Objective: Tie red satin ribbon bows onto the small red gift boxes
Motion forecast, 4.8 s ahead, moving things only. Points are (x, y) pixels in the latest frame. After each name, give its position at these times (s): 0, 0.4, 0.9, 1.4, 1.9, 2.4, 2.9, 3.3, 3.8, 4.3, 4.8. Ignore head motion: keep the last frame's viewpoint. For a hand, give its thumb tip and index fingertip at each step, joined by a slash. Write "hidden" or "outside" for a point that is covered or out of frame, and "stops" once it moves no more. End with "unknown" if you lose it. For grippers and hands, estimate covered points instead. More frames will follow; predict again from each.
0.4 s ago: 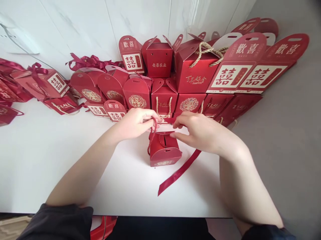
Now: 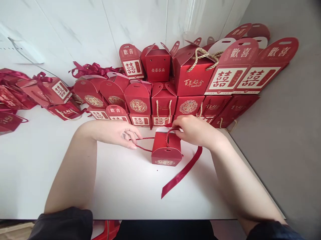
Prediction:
small red gift box with red cord handles: (166, 149) (165, 148) (167, 156) (165, 142) (163, 141) (161, 141) (160, 140) (158, 140) (159, 144) stops
red satin ribbon: (188, 168) (184, 163) (182, 175) (181, 175) (182, 173) (181, 174) (182, 174) (181, 175) (186, 170) (186, 170) (188, 167)
left hand: (138, 143)/(142, 139) (164, 150)/(164, 126) (162, 150)/(165, 145) (155, 134)/(160, 137) (160, 134)/(155, 134) (158, 132)/(159, 128) (151, 129)/(156, 117) (162, 126)/(159, 130) (153, 141)/(159, 128) (156, 145)/(162, 132) (157, 130)/(162, 125)
right hand: (177, 129)/(175, 133) (201, 129)/(192, 132) (162, 143)/(176, 145) (180, 137)/(180, 145) (181, 137)/(185, 148) (181, 144)/(188, 156) (180, 145)/(188, 157) (162, 147)/(180, 154) (162, 135)/(177, 147) (169, 151)/(179, 149) (168, 140)/(171, 149)

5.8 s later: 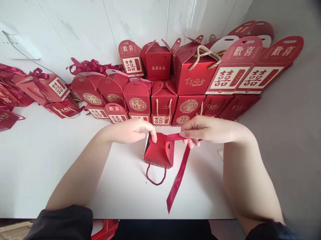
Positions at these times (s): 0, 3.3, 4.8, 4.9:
red satin ribbon: (187, 150) (185, 153) (181, 156) (181, 156)
left hand: (142, 135)/(157, 144) (148, 133)/(148, 137) (151, 134)/(149, 140) (150, 135)/(147, 141)
right hand: (180, 135)/(188, 147) (195, 126)/(192, 136) (158, 138)/(157, 144) (158, 138)/(157, 145)

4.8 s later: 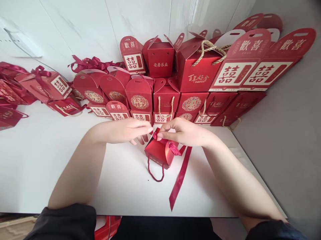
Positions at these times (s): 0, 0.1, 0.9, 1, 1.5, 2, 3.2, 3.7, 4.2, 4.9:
small red gift box with red cord handles: (160, 149) (160, 149) (162, 149) (162, 149) (162, 147) (162, 147) (151, 144) (158, 144) (156, 142) (145, 127)
red satin ribbon: (184, 153) (184, 153) (179, 155) (178, 152) (175, 140) (166, 142) (165, 134) (173, 124) (170, 108) (153, 87)
left hand: (153, 131)/(151, 138) (153, 132)/(149, 139) (145, 129)/(146, 125) (152, 138)/(150, 136) (158, 140)/(148, 143) (152, 152)/(145, 146) (128, 132)/(123, 138) (128, 119)/(134, 124) (155, 91)/(161, 82) (159, 68)/(155, 69)

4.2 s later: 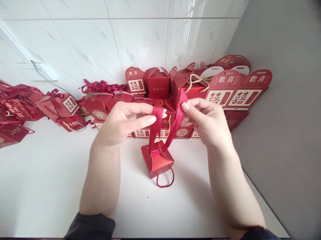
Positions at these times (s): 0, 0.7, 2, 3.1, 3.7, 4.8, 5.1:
small red gift box with red cord handles: (157, 159) (148, 146) (149, 146) (162, 158) stops
red satin ribbon: (168, 130) (154, 114) (158, 114) (166, 115) (164, 117) (166, 113) (177, 119)
left hand: (156, 120)/(161, 113) (159, 102)/(156, 101) (162, 100)/(155, 104) (162, 172)/(169, 148) (163, 163)/(167, 151) (163, 162)/(167, 153) (162, 157)/(166, 155)
right hand: (185, 104)/(183, 109) (163, 91)/(162, 92) (167, 97)/(167, 104) (171, 98)/(175, 108) (167, 102)/(170, 108) (167, 100)/(173, 107) (170, 98)/(177, 109)

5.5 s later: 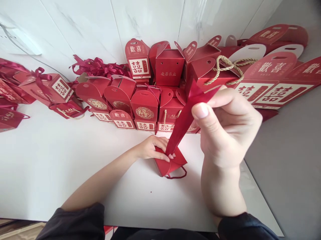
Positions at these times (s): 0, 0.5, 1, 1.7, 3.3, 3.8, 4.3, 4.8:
small red gift box with red cord handles: (170, 160) (170, 159) (170, 159) (170, 160) (171, 164) (169, 165) (174, 160) (169, 170)
red satin ribbon: (183, 122) (175, 122) (180, 121) (186, 122) (182, 146) (184, 155) (160, 156) (156, 166)
left hand: (170, 164)/(172, 159) (167, 170)/(175, 155) (167, 171)/(170, 160) (171, 160)/(175, 160) (173, 156)/(177, 157) (175, 156)/(171, 159) (175, 159)/(170, 162) (173, 166)/(166, 166)
right hand: (192, 104)/(200, 119) (181, 107)/(188, 117) (189, 101)/(197, 114) (196, 104)/(202, 117) (192, 146)/(191, 147) (185, 167)/(190, 171) (140, 171)/(139, 176) (165, 152)/(164, 152)

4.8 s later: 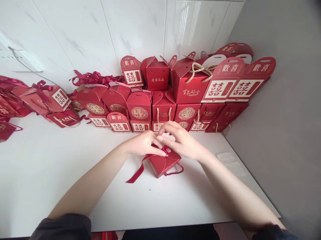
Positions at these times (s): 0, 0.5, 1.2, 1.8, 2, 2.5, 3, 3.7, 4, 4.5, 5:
small red gift box with red cord handles: (165, 160) (164, 160) (161, 160) (163, 160) (164, 158) (165, 154) (165, 154) (167, 154) stops
red satin ribbon: (151, 156) (156, 152) (159, 157) (162, 157) (165, 155) (167, 154) (168, 151) (167, 153) (168, 154) (170, 144) (176, 145)
left hand: (167, 156)/(161, 157) (166, 155)/(157, 160) (159, 156)/(162, 158) (160, 157)/(162, 160) (160, 154)/(164, 154) (162, 144)/(164, 145) (162, 145)/(164, 148) (162, 145)/(164, 148) (163, 146)/(165, 149) (163, 147)/(165, 150) (164, 148)/(166, 150)
right hand: (158, 140)/(158, 142) (165, 151)/(169, 152) (169, 161)/(169, 166) (170, 158)/(168, 161) (170, 144)/(165, 147) (171, 144)/(169, 145) (175, 147)/(169, 144) (179, 145)/(175, 141) (174, 148)/(169, 143) (184, 132)/(175, 132) (180, 136)/(181, 141)

